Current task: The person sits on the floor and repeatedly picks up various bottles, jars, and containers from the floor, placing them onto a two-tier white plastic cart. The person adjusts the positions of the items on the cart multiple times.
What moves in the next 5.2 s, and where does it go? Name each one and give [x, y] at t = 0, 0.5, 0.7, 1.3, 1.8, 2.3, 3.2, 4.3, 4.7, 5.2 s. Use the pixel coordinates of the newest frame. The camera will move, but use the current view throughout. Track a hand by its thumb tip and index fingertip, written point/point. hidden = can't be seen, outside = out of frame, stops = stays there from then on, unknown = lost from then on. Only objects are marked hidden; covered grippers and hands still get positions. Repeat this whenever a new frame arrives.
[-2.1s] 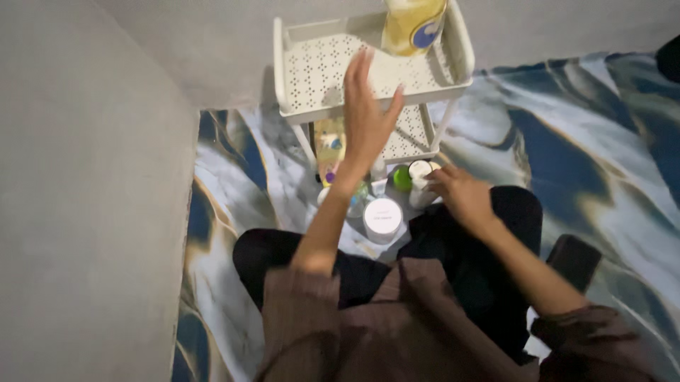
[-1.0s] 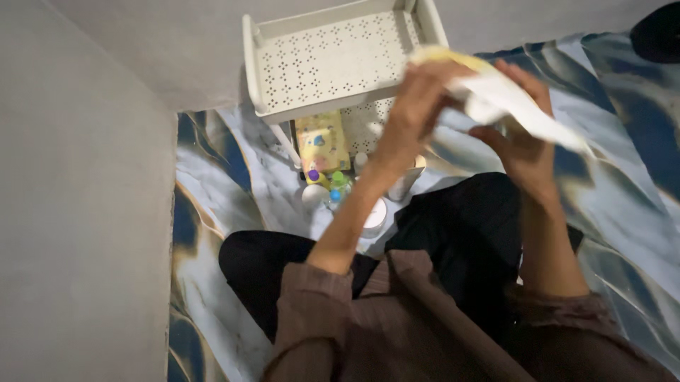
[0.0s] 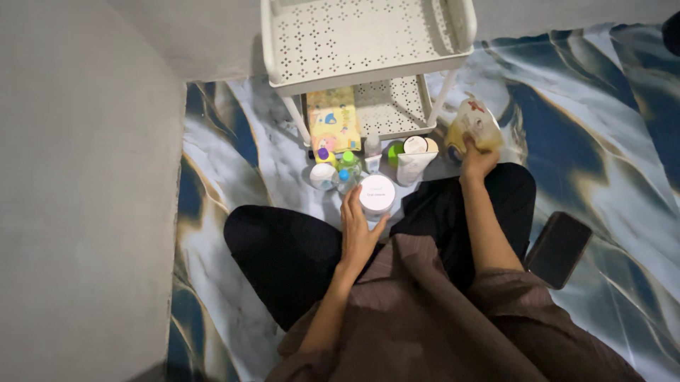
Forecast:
large clear jar with white lid: [376, 197] [380, 198] [380, 173] [349, 19] outside outside outside stops
large white QL tube: [413, 167] [413, 167] [413, 167] [413, 167] [413, 167] [402, 160] [359, 84] outside stops
left hand: [387, 216]/[357, 186] [394, 212]/[359, 178] [396, 189]/[354, 158] [381, 45]/outside outside outside [387, 131]/[344, 89] [328, 155]/[308, 134] [361, 158]/[351, 135] [446, 196]/[411, 137]
right hand: [466, 134]/[480, 137] [458, 186]/[492, 174] [372, 265]/[356, 252] [303, 310]/[281, 308] [328, 283]/[308, 250] [409, 163]/[408, 146] [371, 128]/[376, 92] [446, 31]/[458, 1] [488, 133]/[494, 132] [531, 104]/[522, 100]

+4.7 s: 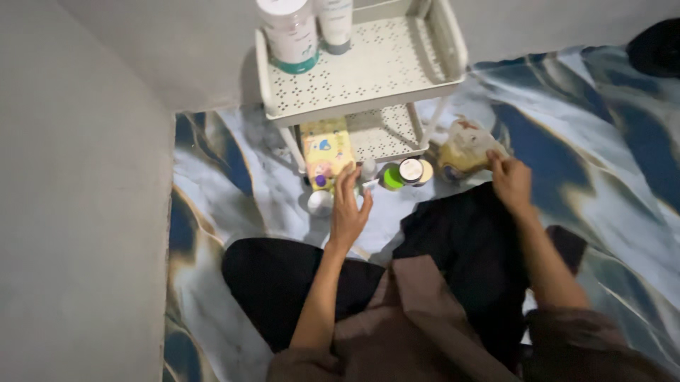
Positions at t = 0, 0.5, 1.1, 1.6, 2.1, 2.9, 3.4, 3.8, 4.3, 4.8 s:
yellow and white refill pouch: [470, 150] [483, 160] [457, 53] [402, 2] [392, 40] [384, 43] [376, 46] stops
white baby lotion bottle: [320, 203] [320, 203] [320, 203] [320, 203] [320, 203] [328, 208] [319, 216] [314, 132] [300, 61] [283, 56]
left hand: [368, 190]/[356, 168] [457, 226]/[417, 169] [437, 136]/[389, 79] [395, 126]/[371, 91] [392, 125]/[368, 88] [321, 197]/[323, 184] [326, 214]/[317, 200] [323, 142]/[299, 109] [322, 175]/[314, 159] [320, 189]/[314, 174]
right hand: [489, 158]/[494, 156] [534, 134]/[525, 130] [474, 62]/[464, 44] outside [406, 25]/[420, 16] [361, 198]/[354, 183] [366, 198]/[355, 178] [324, 149]/[325, 117] [312, 84]/[317, 54] [327, 103]/[332, 72]

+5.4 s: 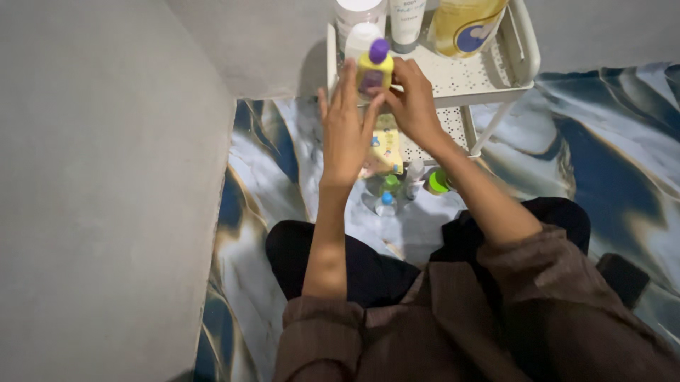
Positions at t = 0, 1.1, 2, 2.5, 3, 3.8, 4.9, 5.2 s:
green bottle with green cap: [390, 185] [394, 180] [429, 36] [405, 33] [405, 15] stops
clear bottle with blue cap: [386, 204] [386, 204] [386, 204] [389, 197] [404, 121] [404, 51] [407, 40] [407, 40]
clear bottle with pink label: [415, 172] [415, 172] [415, 172] [415, 172] [415, 172] [415, 169] [470, 47] [441, 35]
left hand: [383, 98]/[352, 59] [393, 180]/[391, 177] [414, 144]/[416, 121] [402, 203]/[391, 192] [418, 128]/[398, 100] [416, 169]/[414, 156] [448, 137]/[417, 91] [427, 191]/[421, 169]
right hand: [376, 90]/[380, 64] [403, 178]/[401, 168] [421, 64]/[436, 26] [400, 54]/[415, 30] [415, 144]/[415, 118] [412, 70]/[425, 44] [444, 71]/[468, 34] [430, 56]/[450, 26]

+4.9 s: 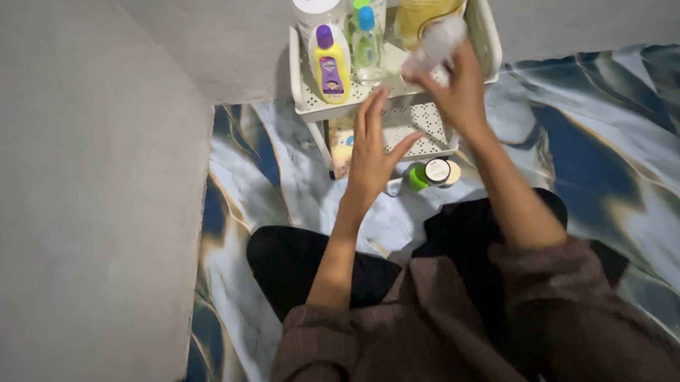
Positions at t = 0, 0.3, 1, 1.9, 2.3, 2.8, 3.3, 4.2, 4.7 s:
clear bottle with pink label: [433, 50] [408, 37] [403, 31] stops
small white tube with blue cap: [393, 187] [401, 185] [406, 109] [426, 44] [430, 34] stops
black jar with white-labeled lid: [437, 171] [437, 171] [437, 171] [441, 172] [439, 168] [420, 93] [405, 69] [395, 76] [395, 76]
dark jar with beige lid: [452, 173] [452, 173] [452, 173] [452, 173] [452, 173] [442, 174] [440, 175] [433, 69] [429, 71]
left hand: [418, 141]/[384, 97] [409, 192]/[401, 170] [403, 117]/[401, 92] [444, 186]/[437, 156] [447, 181]/[434, 153] [430, 114]/[406, 73] [407, 92]/[398, 52] [430, 143]/[420, 136] [427, 186]/[427, 166]
right hand: [411, 75]/[432, 36] [400, 58]/[417, 27] [414, 124]/[409, 102] [427, 59]/[441, 35] [454, 64]/[464, 47] [436, 194]/[439, 159] [437, 188]/[447, 161] [417, 87]/[446, 52] [447, 134]/[452, 112]

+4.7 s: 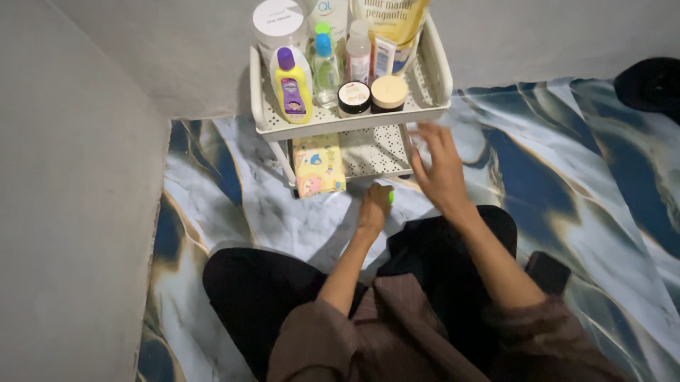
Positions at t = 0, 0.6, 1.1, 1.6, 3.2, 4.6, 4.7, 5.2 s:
white baby lotion bottle: [303, 64] [303, 64] [303, 64] [303, 64] [283, 110] [323, 220] [325, 218] [324, 224]
yellow bottle with purple cap: [292, 90] [292, 90] [292, 90] [292, 90] [315, 216] [308, 208] stops
clear bottle with blue cap: [325, 71] [325, 71] [325, 71] [325, 71] hidden [318, 71] [316, 72] [354, 154]
yellow jar with green lid: [389, 196] [446, 68] [418, 88] [414, 91] [402, 106] stops
left hand: [391, 202]/[391, 183] [433, 128]/[406, 81] [408, 135]/[393, 93] [383, 136]/[368, 99] [321, 220]/[315, 204] [339, 224]/[317, 193] [340, 225]/[324, 198] [331, 231]/[323, 211]
right hand: [407, 154]/[410, 133] [430, 91]/[459, 47] [413, 108]/[418, 68] [408, 107]/[412, 65] [300, 118]/[312, 94] [317, 83]/[313, 41] [315, 86]/[313, 46] [350, 167]/[362, 142]

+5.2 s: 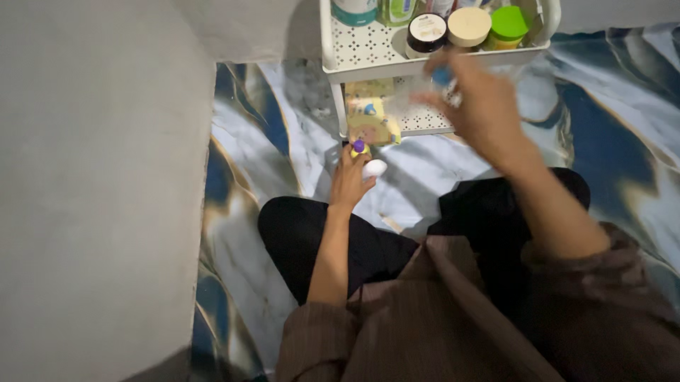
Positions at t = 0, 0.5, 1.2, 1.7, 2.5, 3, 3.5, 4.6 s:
green bottle with green cap: [397, 11] [397, 11] [397, 11] outside [394, 169] stops
clear bottle with blue cap: [428, 90] [387, 155] [390, 152] [390, 152] [390, 152] [390, 152] [390, 152] hidden
black jar with white-labeled lid: [426, 34] [426, 34] [426, 34] [426, 34] [426, 34] [429, 36] [437, 36] [423, 145]
left hand: [374, 179]/[368, 158] [370, 181]/[362, 159] [381, 176]/[354, 150] [380, 157]/[346, 128] [367, 151]/[356, 136] [367, 152]/[355, 136] [366, 150]/[356, 136] [461, 60]/[443, 27]
right hand: [420, 106]/[439, 77] [384, 161]/[388, 146] [419, 33]/[430, 11] outside [393, 174]/[397, 156] [420, 65]/[443, 33] [425, 69]/[463, 26] [413, 159]/[432, 134]

